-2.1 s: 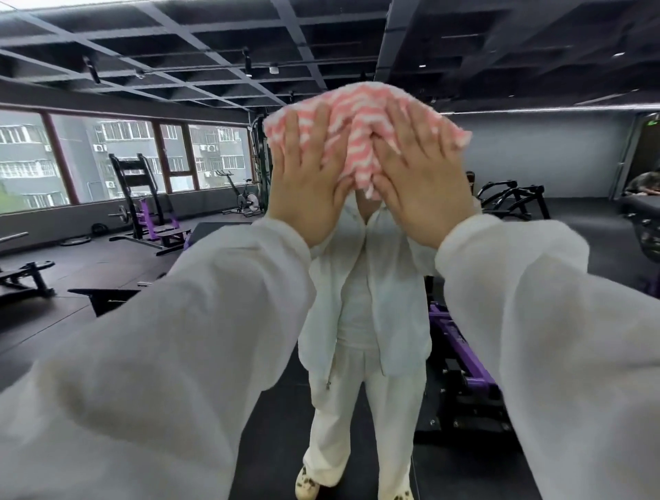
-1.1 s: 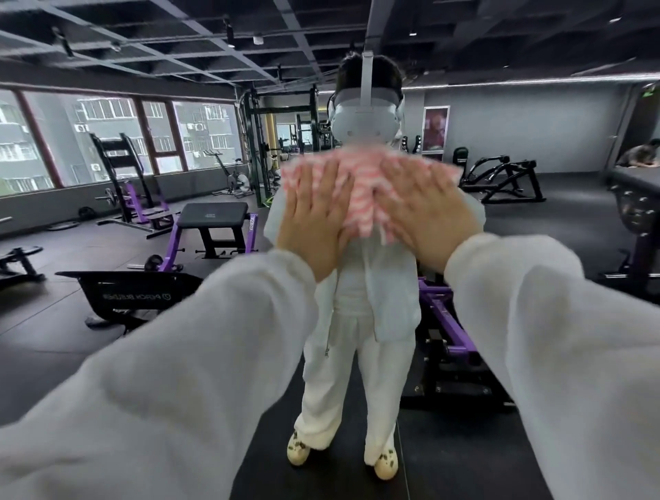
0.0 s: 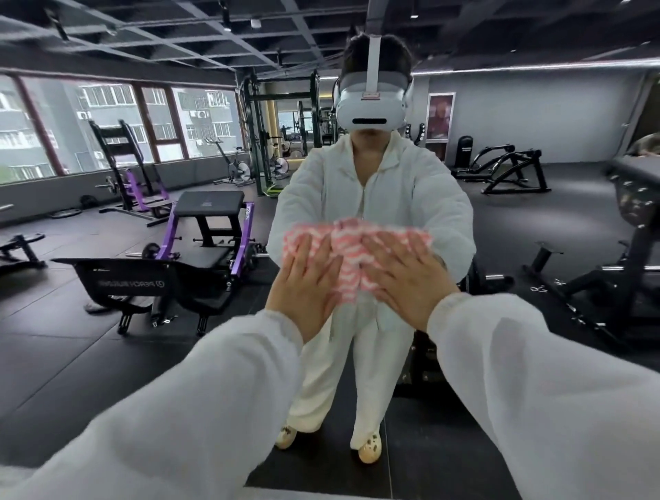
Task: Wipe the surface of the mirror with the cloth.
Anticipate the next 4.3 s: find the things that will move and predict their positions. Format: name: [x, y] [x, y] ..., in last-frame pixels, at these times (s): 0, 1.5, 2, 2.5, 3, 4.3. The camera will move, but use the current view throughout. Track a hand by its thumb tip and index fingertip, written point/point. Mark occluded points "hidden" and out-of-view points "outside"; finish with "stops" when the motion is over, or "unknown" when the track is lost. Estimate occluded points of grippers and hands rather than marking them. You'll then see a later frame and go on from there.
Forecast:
pink and white striped cloth: [352, 256] [534, 108] [496, 320] outside [604, 244] outside
left hand: [336, 290]/[331, 251] [516, 152]/[515, 104] [487, 380]/[473, 336] outside [577, 282]/[585, 248] outside
right hand: [376, 284]/[360, 249] [546, 153]/[551, 97] [553, 344]/[524, 328] outside [644, 274]/[613, 249] outside

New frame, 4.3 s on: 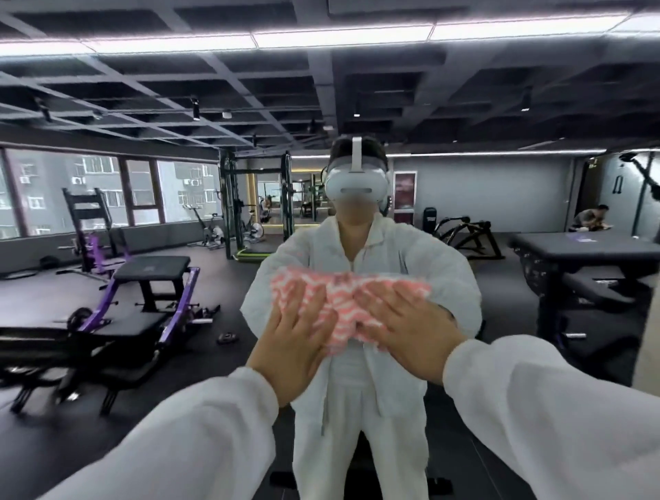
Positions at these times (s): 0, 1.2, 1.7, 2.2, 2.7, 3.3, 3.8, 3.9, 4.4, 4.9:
pink and white striped cloth: [344, 308] [452, 396] [546, 210] [551, 381] [657, 216] outside outside outside outside outside
left hand: [328, 345]/[329, 309] [449, 450]/[432, 407] [551, 244]/[522, 203] [518, 415]/[558, 384] [641, 251]/[645, 205] [635, 366]/outside outside outside outside outside
right hand: [387, 335]/[351, 312] [513, 431]/[476, 408] [585, 236]/[556, 209] [624, 431]/[573, 392] outside outside outside outside outside outside

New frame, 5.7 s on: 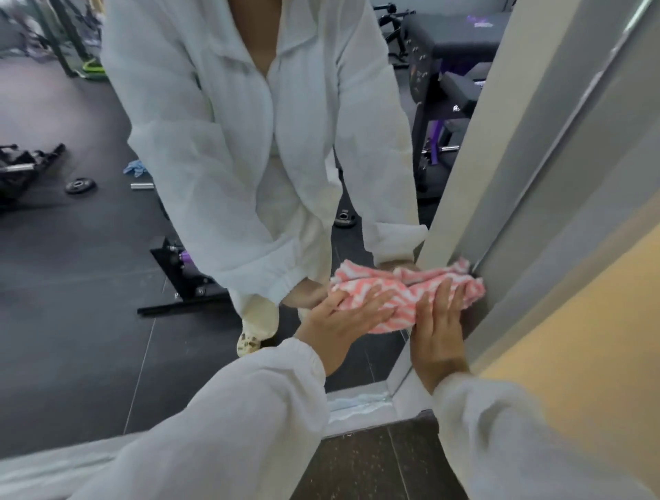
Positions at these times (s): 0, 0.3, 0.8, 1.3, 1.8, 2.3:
pink and white striped cloth: [406, 297] [377, 347] [347, 302] [341, 169] [308, 275] [293, 359]
left hand: [343, 324]/[390, 300] [329, 376]/[374, 349] [321, 328]/[325, 277] [293, 207]/[271, 145] [245, 295]/[301, 274] [243, 395]/[281, 370]
right hand: [417, 316]/[427, 285] [421, 416]/[393, 354] [384, 340]/[372, 293] [361, 179]/[375, 92] [355, 279]/[308, 266] [339, 359]/[294, 348]

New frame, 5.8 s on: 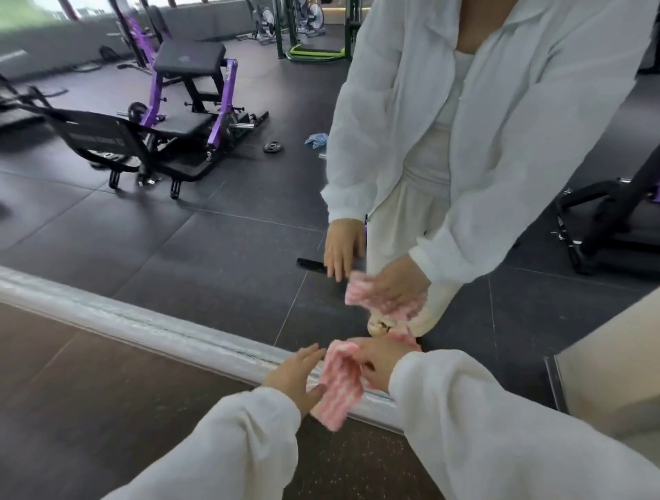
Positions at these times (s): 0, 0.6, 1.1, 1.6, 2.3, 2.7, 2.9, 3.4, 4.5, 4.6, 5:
pink and white striped cloth: [345, 376] [345, 356] [326, 375] [327, 399] [341, 415] [332, 401] [334, 394] [345, 356] [382, 240] [386, 228] [386, 135]
left hand: [327, 373]/[327, 335] [331, 348]/[336, 349] [325, 361]/[312, 356] [331, 363]/[320, 369] [313, 387]/[319, 410] [289, 385]/[291, 387] [265, 364]/[279, 370] [255, 333]/[262, 328] unknown
right hand: [357, 357]/[340, 343] [344, 354]/[348, 340] [327, 361]/[329, 364] [325, 377]/[326, 367] [380, 387]/[376, 374] [398, 389]/[397, 359] [400, 389]/[401, 371] [430, 348]/[437, 342] unknown

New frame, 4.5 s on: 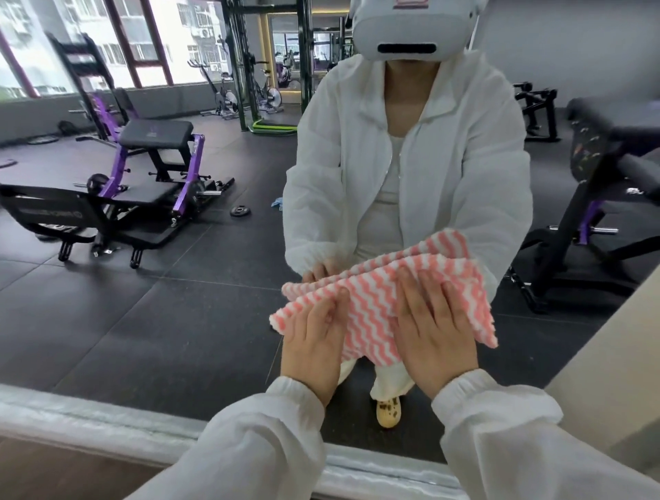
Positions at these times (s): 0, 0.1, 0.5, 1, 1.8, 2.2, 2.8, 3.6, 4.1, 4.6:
pink and white striped cloth: [376, 318] [378, 306] [378, 235] [372, 238] hidden hidden [307, 354] [223, 263] [251, 362] [233, 381]

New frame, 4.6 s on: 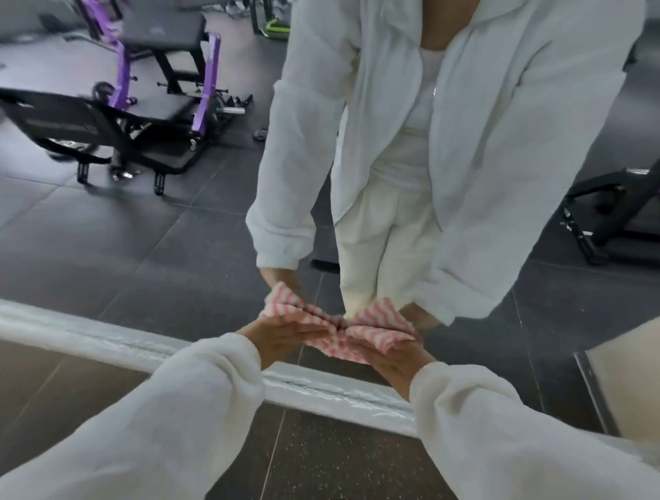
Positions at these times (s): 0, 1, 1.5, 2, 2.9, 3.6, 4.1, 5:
pink and white striped cloth: [342, 336] [202, 172] [209, 252] [213, 298] outside [109, 279] outside outside
left hand: [287, 347]/[320, 344] [148, 179]/[154, 157] unknown
right hand: [384, 354]/[361, 318] [254, 198]/[224, 159] unknown

